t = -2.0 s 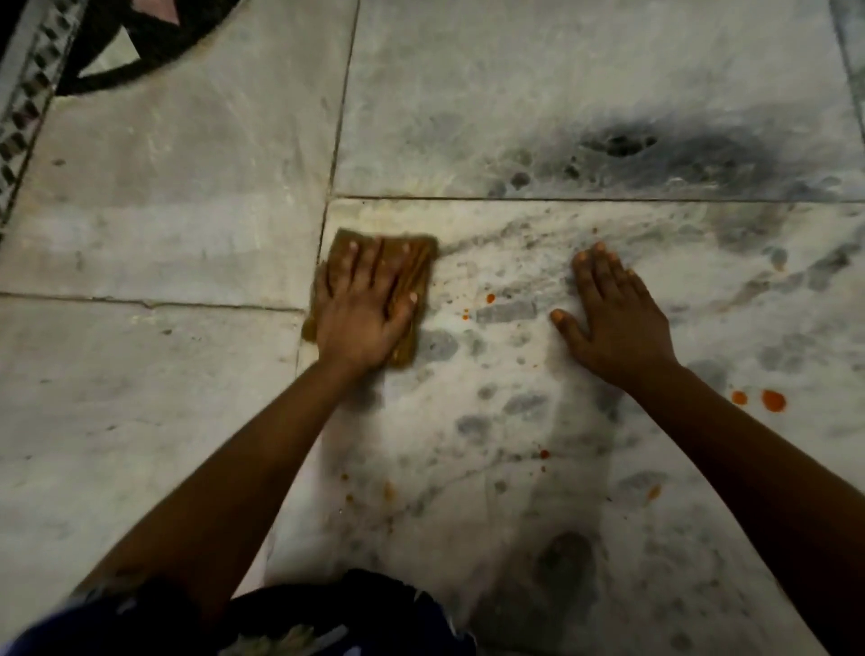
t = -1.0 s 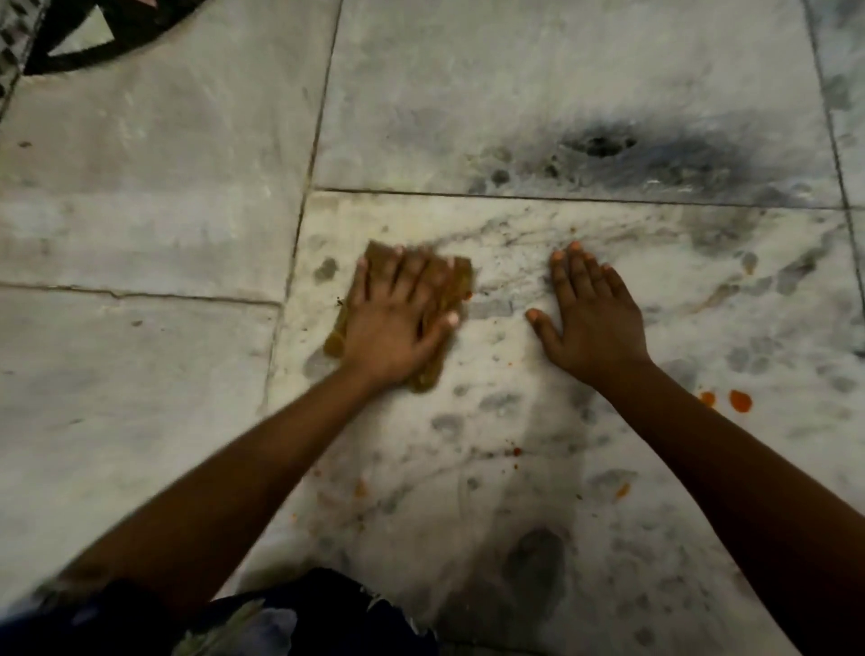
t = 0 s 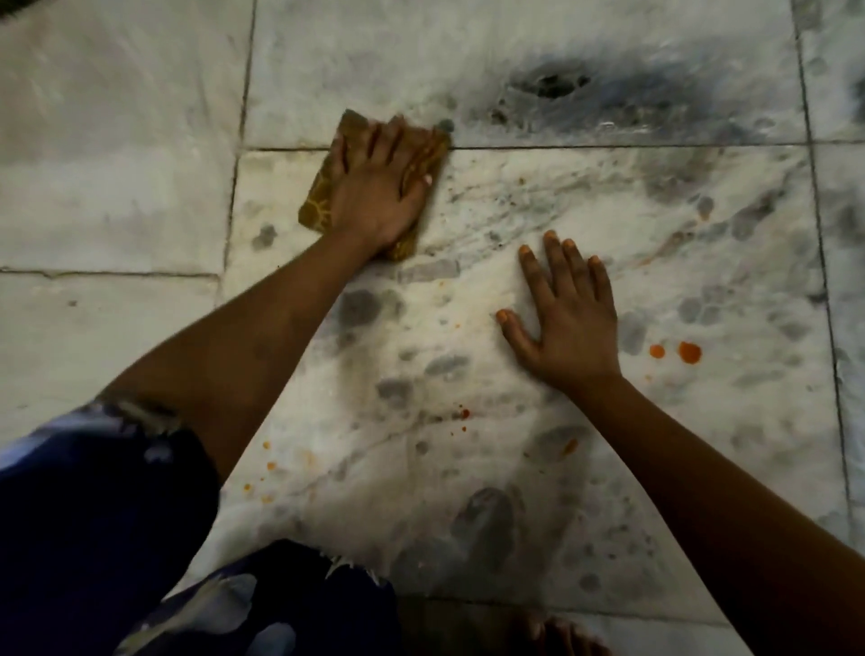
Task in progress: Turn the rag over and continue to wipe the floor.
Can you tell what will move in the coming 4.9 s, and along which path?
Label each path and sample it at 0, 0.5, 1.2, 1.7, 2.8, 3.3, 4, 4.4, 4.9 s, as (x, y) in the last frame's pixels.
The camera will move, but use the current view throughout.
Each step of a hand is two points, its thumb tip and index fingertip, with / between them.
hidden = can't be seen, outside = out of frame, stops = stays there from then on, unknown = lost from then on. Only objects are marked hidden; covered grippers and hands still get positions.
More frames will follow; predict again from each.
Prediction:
brown patterned rag: (374, 185) (415, 189) (438, 281) (489, 209) (496, 185) (425, 191) (344, 267) (289, 362) (275, 406)
left hand: (430, 177)/(416, 136) (472, 183)/(463, 141) (489, 287)/(490, 234) (545, 209)/(541, 164) (557, 185)/(552, 143) (482, 183)/(472, 140) (397, 257)/(386, 207) (338, 357)/(329, 306) (322, 404)/(316, 348)
right hand: (503, 305)/(528, 248) (505, 305)/(531, 247) (530, 305)/(551, 254) (542, 310)/(579, 262) (546, 311)/(578, 259) (544, 312)/(576, 261) (453, 344)/(463, 287) stops

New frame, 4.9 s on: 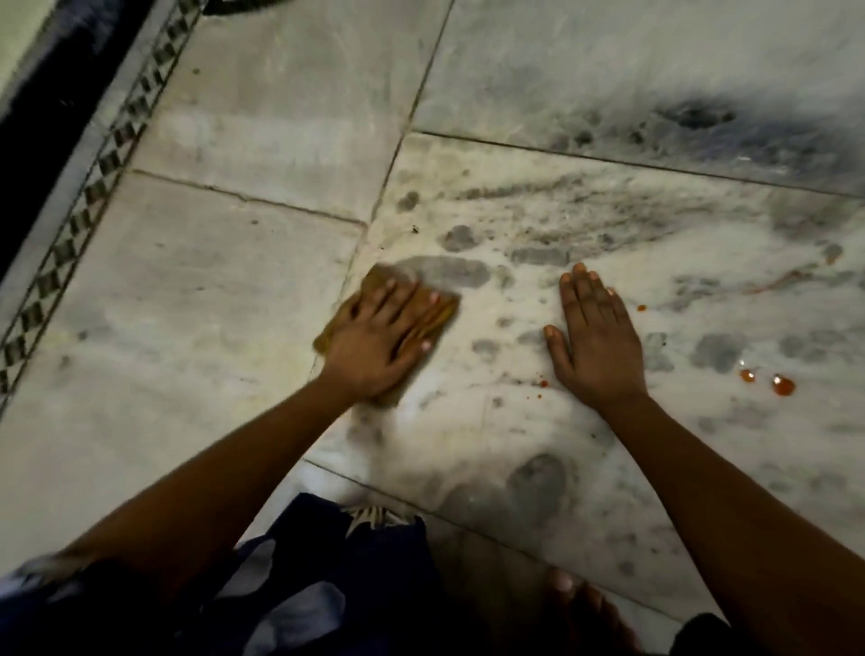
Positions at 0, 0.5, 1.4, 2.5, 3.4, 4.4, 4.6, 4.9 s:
brown patterned rag: (387, 333) (367, 358) (395, 198) (488, 365) (598, 236) (697, 335) (749, 276) (755, 307)
left hand: (424, 340)/(428, 296) (406, 364)/(410, 319) (426, 187)/(419, 155) (531, 392)/(546, 345) (648, 243)/(660, 200) (744, 367)/(763, 328) (815, 297)/(813, 260) (800, 336)/(817, 302)
right hand: (547, 323)/(568, 280) (471, 321)/(493, 268) (471, 318)/(492, 267) (600, 433)/(644, 387) (826, 423)/outside (825, 423)/outside stops

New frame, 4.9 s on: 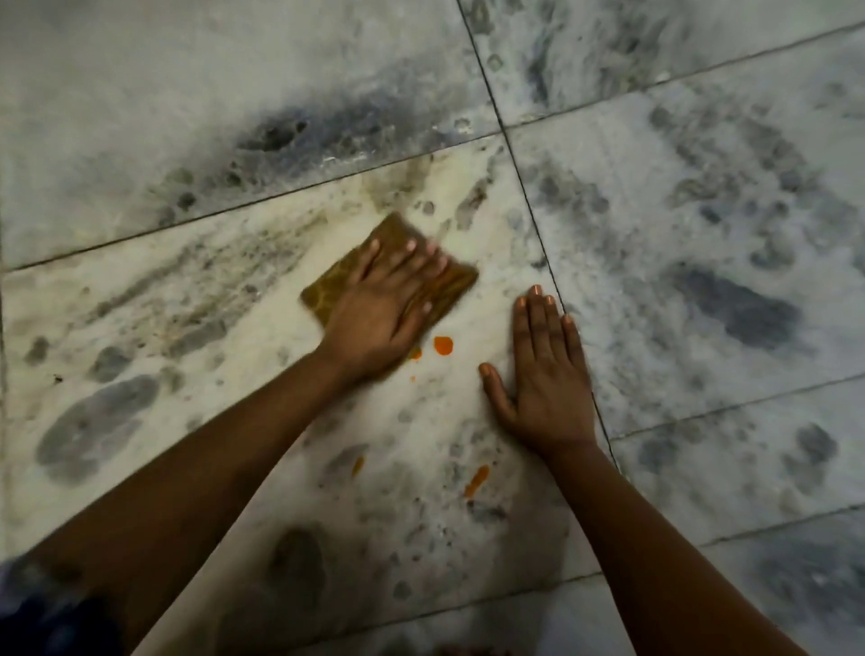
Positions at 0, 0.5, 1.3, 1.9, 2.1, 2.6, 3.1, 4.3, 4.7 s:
brown patterned rag: (389, 289) (397, 270) (298, 271) (369, 288) (436, 376) (444, 339) (439, 288) (471, 424) (466, 347)
left hand: (428, 298)/(438, 256) (439, 279)/(445, 233) (339, 256)/(331, 216) (407, 265)/(385, 223) (483, 372)/(475, 315) (489, 332)/(482, 276) (481, 275)/(469, 227) (537, 438)/(529, 381) (514, 328)/(489, 276)
right hand: (485, 357)/(522, 296) (485, 358)/(524, 297) (483, 358)/(523, 296) (516, 388)/(548, 328) (521, 388)/(547, 329) (521, 387)/(547, 327) (522, 387)/(548, 328) (579, 418)/(603, 361) (584, 432)/(606, 372)

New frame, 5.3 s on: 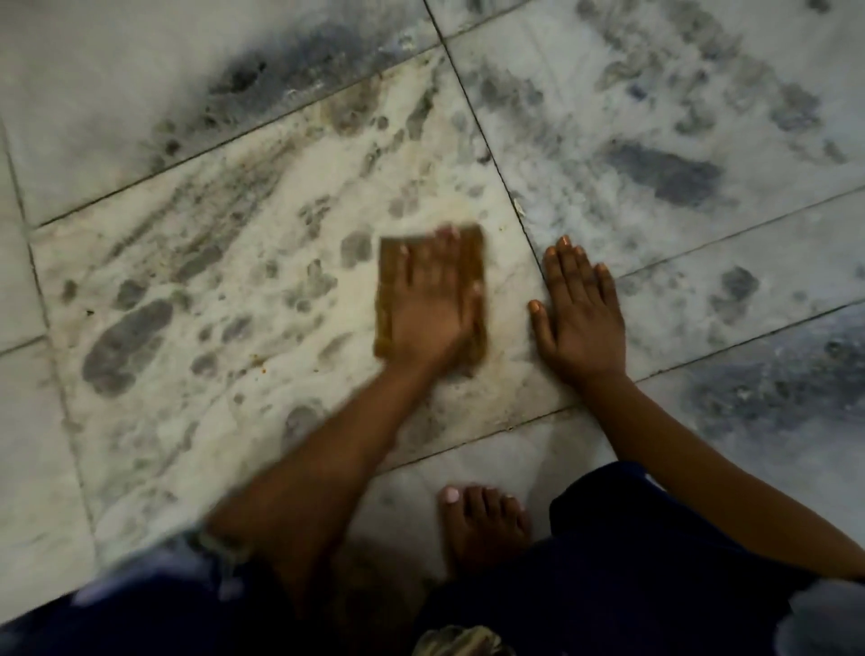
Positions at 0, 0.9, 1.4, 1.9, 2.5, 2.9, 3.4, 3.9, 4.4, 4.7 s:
brown patterned rag: (431, 298) (323, 284) (397, 367) (442, 400) (461, 380) (340, 261) (213, 287) (286, 373) (322, 412) (181, 333)
left hand: (471, 281)/(449, 235) (345, 258)/(326, 226) (436, 350)/(426, 303) (494, 390)/(480, 337) (507, 362)/(491, 316) (373, 238)/(352, 205) (230, 259)/(207, 238) (303, 353)/(284, 311) (350, 392)/(323, 346) (174, 315)/(157, 283)
right hand: (534, 298)/(551, 246) (452, 293)/(459, 243) (461, 283)/(470, 234) (551, 296)/(561, 251) (557, 289)/(568, 248) (445, 316)/(445, 265) (390, 307)/(394, 255) (389, 308)/(393, 256) (386, 311)/(393, 256) (365, 326)/(366, 269)

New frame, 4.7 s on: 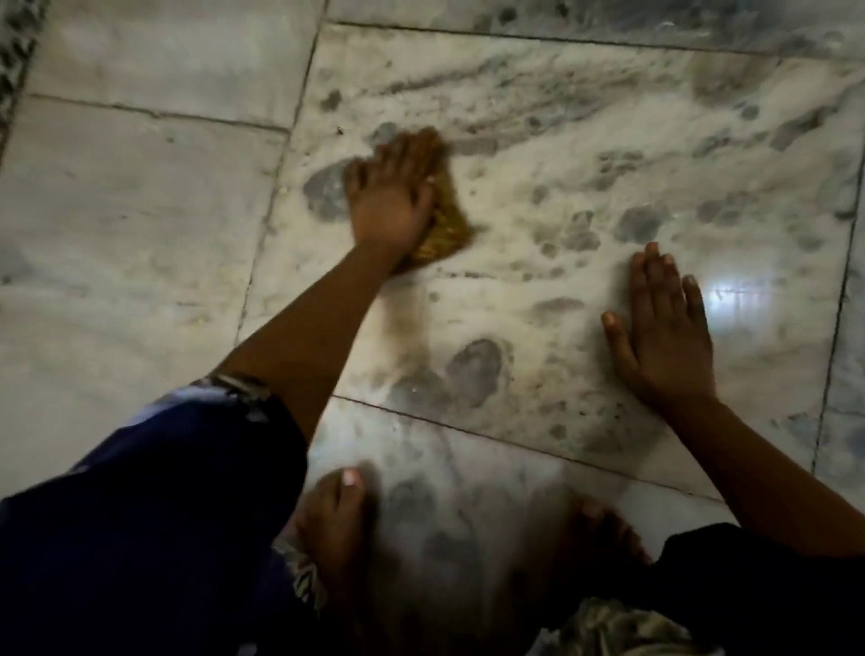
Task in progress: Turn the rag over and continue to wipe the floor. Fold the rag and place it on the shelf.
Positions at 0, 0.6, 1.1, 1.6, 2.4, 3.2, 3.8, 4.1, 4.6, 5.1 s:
brown patterned rag: (414, 203) (457, 359) (390, 218) (392, 257) (474, 291) (417, 27) outside hidden hidden hidden
left hand: (427, 184)/(421, 143) (496, 356)/(455, 296) (398, 194)/(358, 184) (440, 258)/(388, 202) (485, 287)/(484, 253) outside outside unknown
right hand: (610, 308)/(642, 253) (575, 314)/(600, 258) (577, 314)/(599, 259) (578, 312)/(600, 260) (586, 299)/(607, 244) (649, 48)/outside outside unknown

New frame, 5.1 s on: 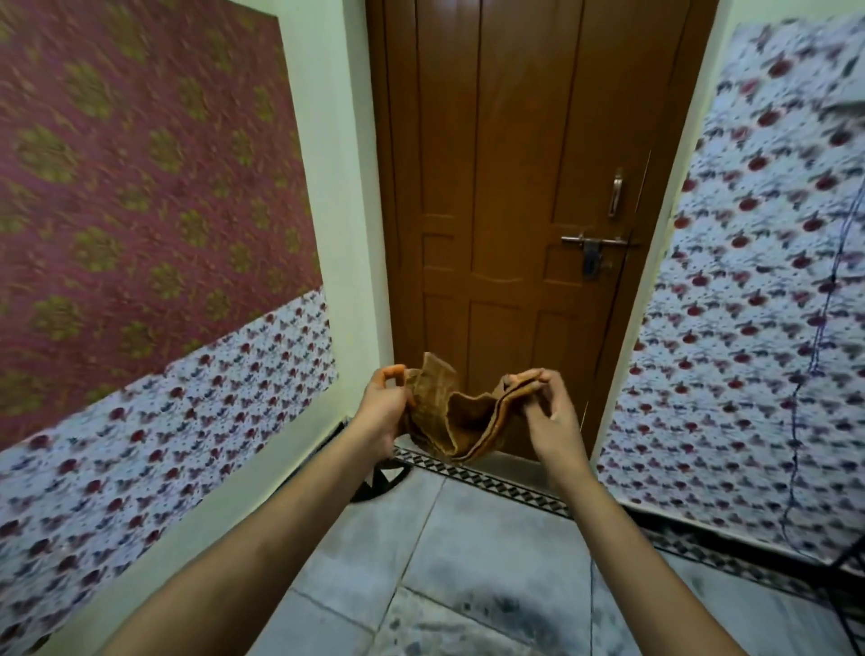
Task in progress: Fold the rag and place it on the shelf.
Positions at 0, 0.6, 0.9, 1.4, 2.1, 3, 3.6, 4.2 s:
brown patterned rag: (464, 413) (450, 509) (413, 493) (471, 485) (487, 470) (486, 460) (459, 443) (449, 474)
left hand: (409, 396)/(413, 368) (421, 428)/(432, 411) (438, 457)/(448, 404) (455, 378)/(465, 385) (510, 391)/(508, 397) (500, 381)/(507, 379) (432, 376)/(436, 374) (453, 436)/(458, 424)
right hand: (517, 387)/(511, 381) (455, 394)/(447, 383) (481, 389)/(464, 407) (515, 399)/(510, 397) (475, 408)/(526, 326) (489, 474)/(501, 450) (494, 460)/(505, 452) (528, 423)/(486, 433)

